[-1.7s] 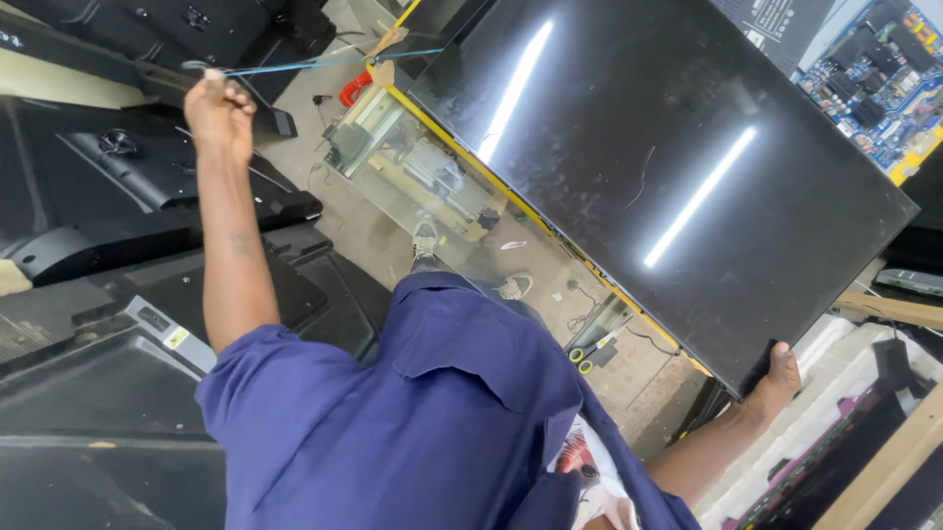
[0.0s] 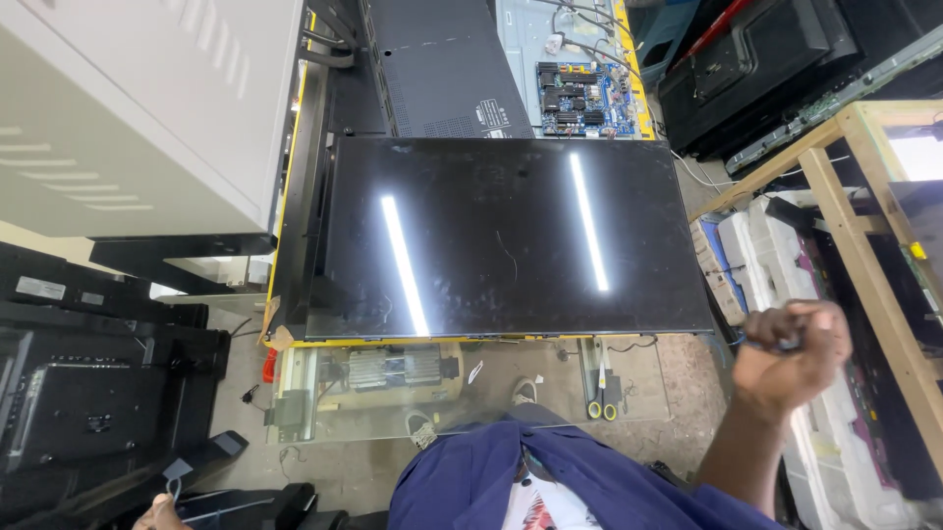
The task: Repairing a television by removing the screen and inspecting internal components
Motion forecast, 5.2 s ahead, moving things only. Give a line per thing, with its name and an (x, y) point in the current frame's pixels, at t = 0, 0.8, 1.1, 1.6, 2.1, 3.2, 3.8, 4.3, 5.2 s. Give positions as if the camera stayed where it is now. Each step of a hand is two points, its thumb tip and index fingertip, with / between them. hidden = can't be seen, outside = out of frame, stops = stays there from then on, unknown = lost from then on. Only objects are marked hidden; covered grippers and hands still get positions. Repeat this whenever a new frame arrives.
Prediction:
thin blue tape strip: (192, 503) hidden hidden (195, 482) outside hidden hidden hidden hidden
left hand: (160, 501)/(183, 503) (263, 445)/(286, 453) (226, 452)/(242, 470) (131, 486)/(156, 485) (14, 526)/(12, 517) (372, 511)/(371, 517) (487, 442)/(482, 447) (579, 440)/(563, 435) (583, 421)/(573, 431)
right hand: (810, 318)/(786, 320) (244, 464)/(222, 458) (239, 476)/(221, 465) (251, 455)/(258, 474) (356, 418)/(353, 420) (444, 430)/(438, 420) (522, 439)/(517, 434) (605, 445)/(597, 436) (619, 438)/(607, 425)

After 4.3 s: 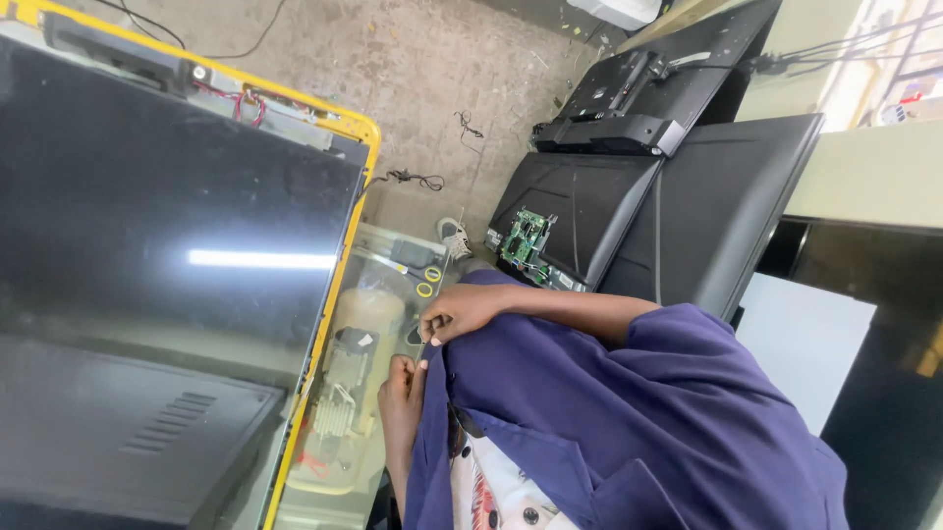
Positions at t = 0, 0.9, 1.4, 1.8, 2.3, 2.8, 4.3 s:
black LCD screen panel: (155, 280) (155, 280) (155, 280) (155, 280) (155, 280) (155, 280) (171, 335)
left hand: (423, 362)/(412, 377) (411, 340)/(419, 348) (395, 376)/(403, 384) (380, 431)/(386, 427) (285, 524)/(301, 522) outside outside
right hand: (436, 345)/(427, 341) (428, 348)/(413, 348) (398, 378)/(397, 378) (374, 427)/(382, 420) (350, 441)/(347, 436) (350, 321)/(350, 322) outside

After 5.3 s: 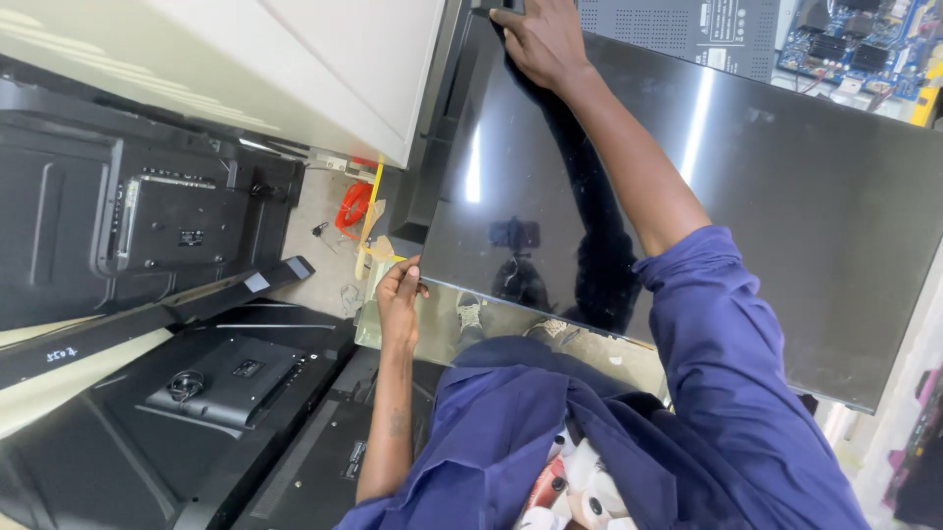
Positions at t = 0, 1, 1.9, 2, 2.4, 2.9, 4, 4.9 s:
black LCD screen panel: (670, 213) (676, 210) (636, 201) (639, 200) (644, 201) (644, 199) (649, 200) (652, 200)
right hand: (511, 22)/(492, 7) (697, 77)/(680, 58) (899, 143)/(896, 116) (913, 147)/(915, 120) outside outside (937, 151)/outside outside

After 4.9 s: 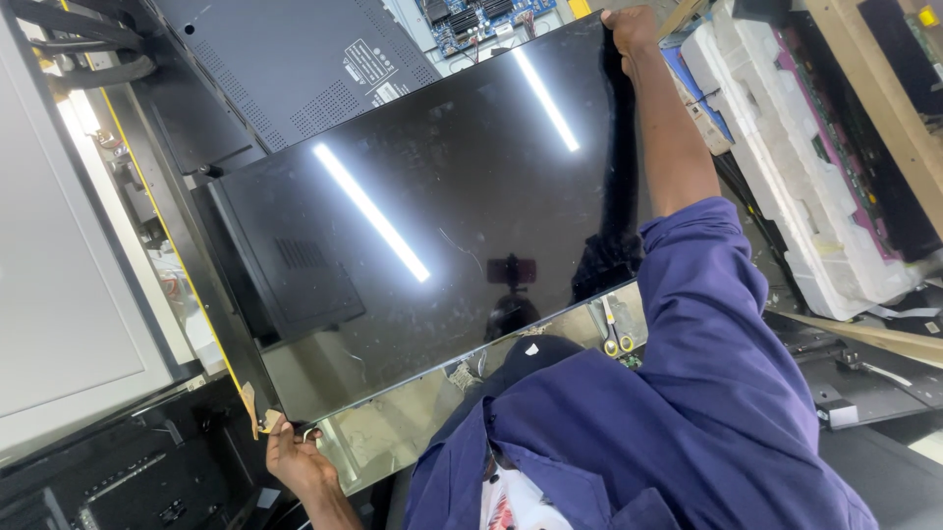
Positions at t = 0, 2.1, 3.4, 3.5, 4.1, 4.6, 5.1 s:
black LCD screen panel: (449, 216) (426, 342) (397, 364) (397, 364) (397, 364) (397, 364) (437, 349)
small white paper scrap: (532, 350) (532, 350) (482, 377) (485, 377) (493, 382) stops
left hand: (289, 425)/(286, 414) (301, 422)/(304, 420) (356, 428)/(355, 419) (377, 424)/(378, 416) (462, 408)/(467, 401) (444, 392)/(448, 381) (466, 376)/(458, 359)

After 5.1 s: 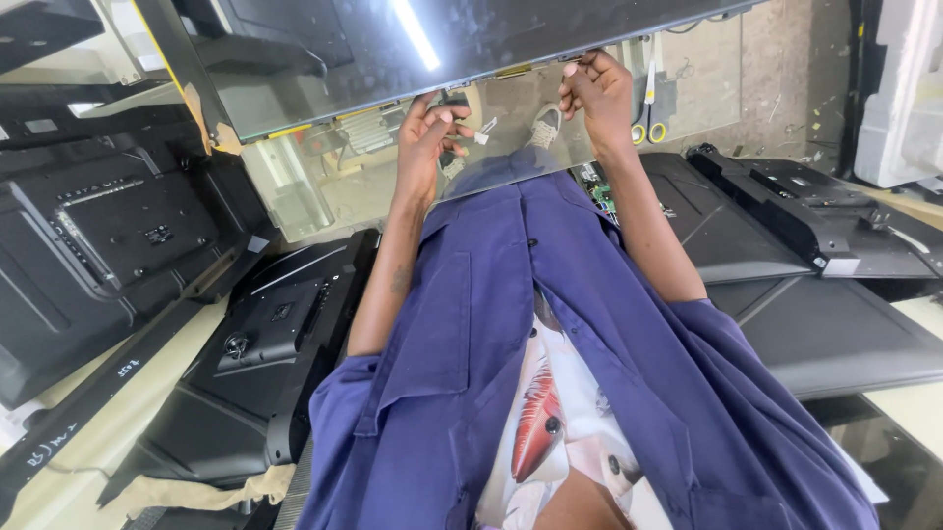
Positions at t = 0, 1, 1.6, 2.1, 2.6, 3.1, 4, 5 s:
black LCD screen panel: (413, 44) (416, 37) (435, 32) outside stops
left hand: (450, 112)/(444, 92) (454, 113)/(451, 90) (455, 115)/(450, 90) (459, 127)/(458, 102) (470, 104)/(477, 93) (451, 153)/(458, 149) (468, 156)/(472, 152) (468, 155)/(474, 149)
right hand: (564, 66)/(566, 72) (560, 66)/(566, 64) (520, 77)/(531, 81) (545, 86)/(555, 75) (584, 133)/(584, 125) (565, 217)/(586, 226) (587, 250)/(616, 264) (604, 251)/(614, 268)

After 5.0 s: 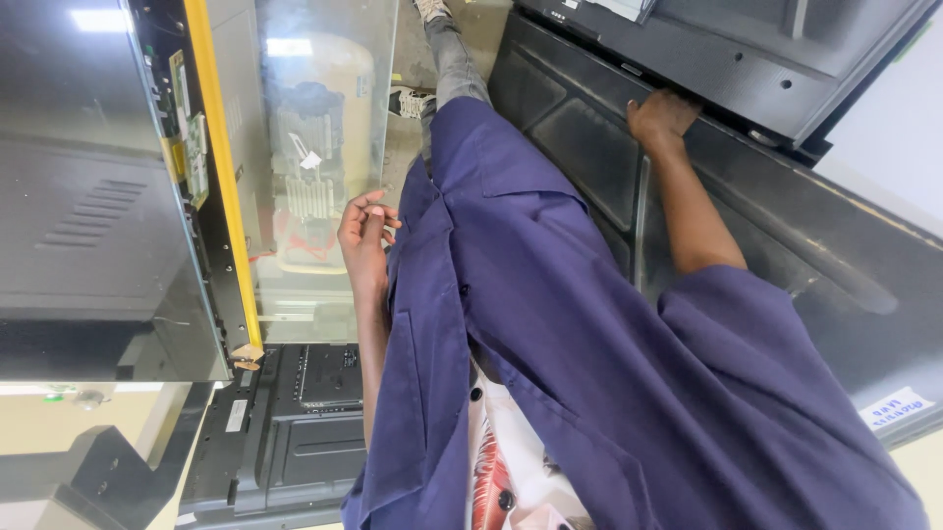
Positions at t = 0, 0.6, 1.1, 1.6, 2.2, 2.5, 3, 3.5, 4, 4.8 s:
left hand: (378, 207)/(381, 195) (380, 210)/(384, 198) (382, 211)/(386, 197) (382, 210)/(385, 196) (384, 210)/(387, 198) (383, 209)/(386, 197) (387, 205)/(393, 195) (452, 216)/(459, 210) (573, 208)/(580, 200) (737, 169)/(727, 167)
right hand: (629, 99)/(660, 101) (625, 112)/(660, 110) (623, 126)/(639, 106) (622, 110)/(657, 92) (632, 119)/(656, 98) (632, 123)/(657, 97) (625, 116)/(644, 119) (633, 220)/(661, 206) (844, 516)/(862, 509) outside

